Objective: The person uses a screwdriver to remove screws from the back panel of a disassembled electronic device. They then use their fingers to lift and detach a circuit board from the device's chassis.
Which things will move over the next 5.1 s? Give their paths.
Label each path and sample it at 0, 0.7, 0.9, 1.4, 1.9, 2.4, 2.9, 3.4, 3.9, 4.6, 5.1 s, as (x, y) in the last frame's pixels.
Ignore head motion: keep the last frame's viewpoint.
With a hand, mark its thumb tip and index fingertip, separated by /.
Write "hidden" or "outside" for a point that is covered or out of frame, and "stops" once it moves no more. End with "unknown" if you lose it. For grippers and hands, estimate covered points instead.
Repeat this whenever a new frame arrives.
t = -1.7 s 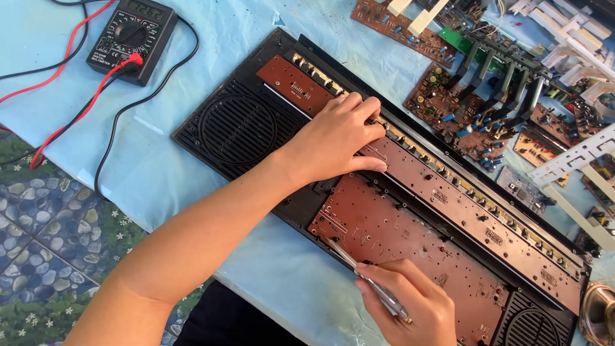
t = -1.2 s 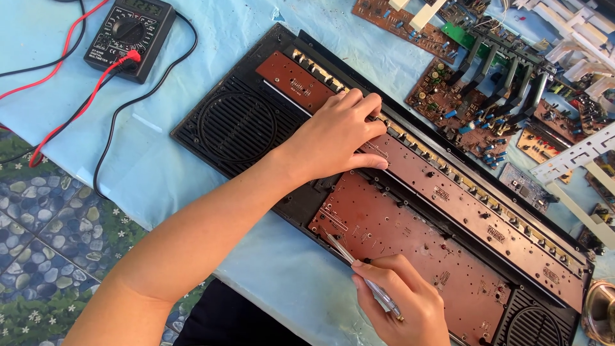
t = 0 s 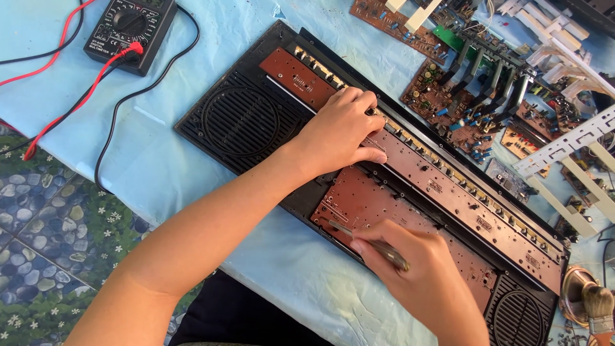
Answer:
clear-handled screwdriver: (369, 244) (366, 231) (372, 252) (370, 259) (368, 260) (367, 259) (367, 259) (367, 259) (372, 266) (414, 227) (393, 181)
left hand: (384, 162)/(371, 133) (385, 160)/(372, 132) (384, 161)/(373, 132) (382, 161)/(374, 130) (381, 160)/(374, 131) (381, 161)/(374, 131) (382, 160)/(374, 131) (382, 158)/(378, 130) (379, 159)/(375, 130) (379, 159)/(375, 129) (373, 153)/(372, 131)
right hand: (358, 247)/(356, 247) (343, 234)/(348, 236) (359, 254)/(353, 232) (365, 254)/(358, 246) (363, 255)/(358, 246) (363, 255)/(358, 247) (361, 256)/(356, 248) (358, 258)/(356, 246) (361, 263)/(353, 252) (410, 219)/(419, 224) (449, 143)/(430, 118)

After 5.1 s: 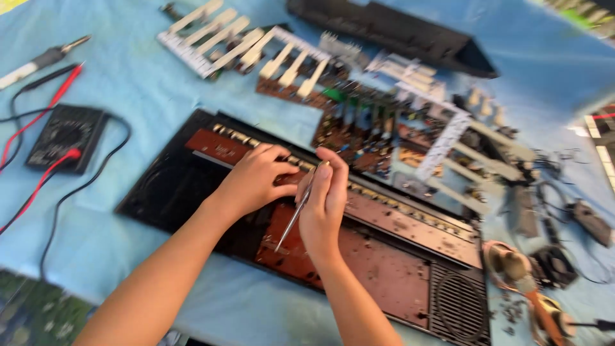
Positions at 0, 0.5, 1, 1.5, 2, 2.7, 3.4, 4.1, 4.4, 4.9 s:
clear-handled screwdriver: (301, 207) (271, 213) (269, 214) (280, 214) (284, 215) (283, 217) (286, 220) (287, 216) (285, 217) (281, 217)
left hand: (297, 191)/(293, 174) (284, 181)/(290, 169) (279, 172)/(291, 164) (292, 170)/(288, 170) stops
right hand: (329, 168)/(314, 154) (279, 179)/(271, 176) (271, 185)/(273, 177) (289, 181)/(291, 177) (294, 180)/(294, 177) (292, 179)/(291, 179) (296, 181)/(294, 180) (296, 180)/(298, 176) (293, 180)/(293, 176) (287, 179)/(288, 177)

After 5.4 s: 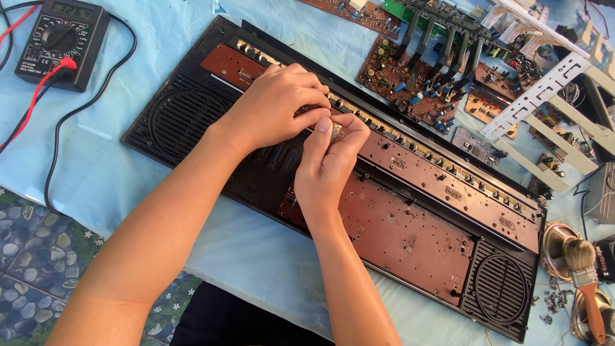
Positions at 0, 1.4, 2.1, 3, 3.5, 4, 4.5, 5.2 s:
right hand: (325, 123)/(329, 127) (319, 130)/(319, 124) (326, 122)/(327, 116) (319, 120)/(314, 115) (319, 118)/(319, 120) (313, 115)/(311, 119) (313, 116)/(309, 115) (322, 117)/(319, 116)

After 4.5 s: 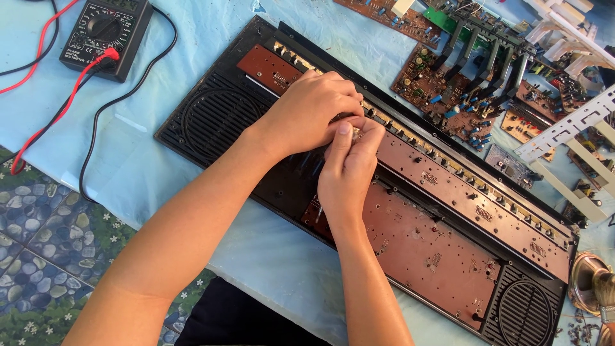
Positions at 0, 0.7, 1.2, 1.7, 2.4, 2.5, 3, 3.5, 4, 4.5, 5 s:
right hand: (349, 126)/(344, 124) (358, 128)/(353, 126) (353, 128)/(343, 125) (350, 135)/(349, 133) (348, 143)/(347, 139) (344, 141)/(345, 136) (330, 147)/(333, 142) (365, 139)/(362, 135) (363, 137)/(360, 135) (359, 131)/(360, 127) (358, 153)/(364, 139)

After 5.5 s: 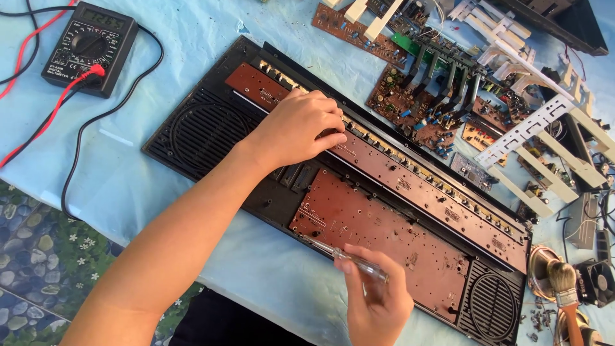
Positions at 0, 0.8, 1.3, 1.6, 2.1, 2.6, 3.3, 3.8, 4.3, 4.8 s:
clear-handled screwdriver: (344, 257) (343, 265) (347, 258) (347, 259) (348, 256) (349, 253) (354, 207) (337, 200) (347, 198) (347, 197)
right hand: (348, 263)/(362, 254) (350, 270)/(358, 280) (356, 267)/(370, 270) (354, 265)/(372, 276) (358, 260)/(373, 270) (357, 259)/(374, 268) (352, 205)/(376, 191) (348, 193)/(366, 161) (360, 191)/(377, 163) (359, 191)/(375, 167)

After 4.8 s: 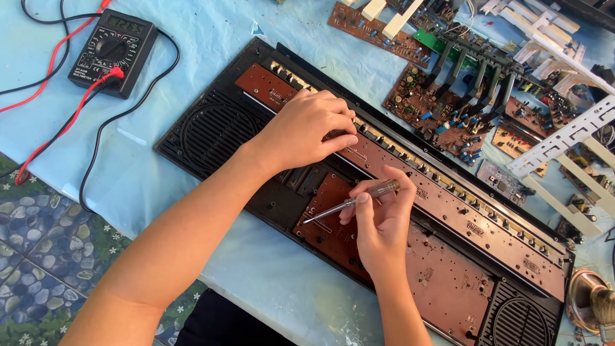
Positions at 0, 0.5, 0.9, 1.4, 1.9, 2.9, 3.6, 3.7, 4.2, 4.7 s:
clear-handled screwdriver: (352, 202) (348, 211) (348, 206) (349, 207) (330, 231) (346, 212) (346, 214) stops
right hand: (365, 196)/(383, 172) (359, 197)/(372, 175) (361, 197)/(377, 176) (361, 199)/(377, 182) (326, 231)/(338, 213) (332, 210)/(334, 214) (329, 213)/(337, 214) (332, 212)/(337, 214) (325, 215)/(325, 222) (330, 214)/(329, 224)

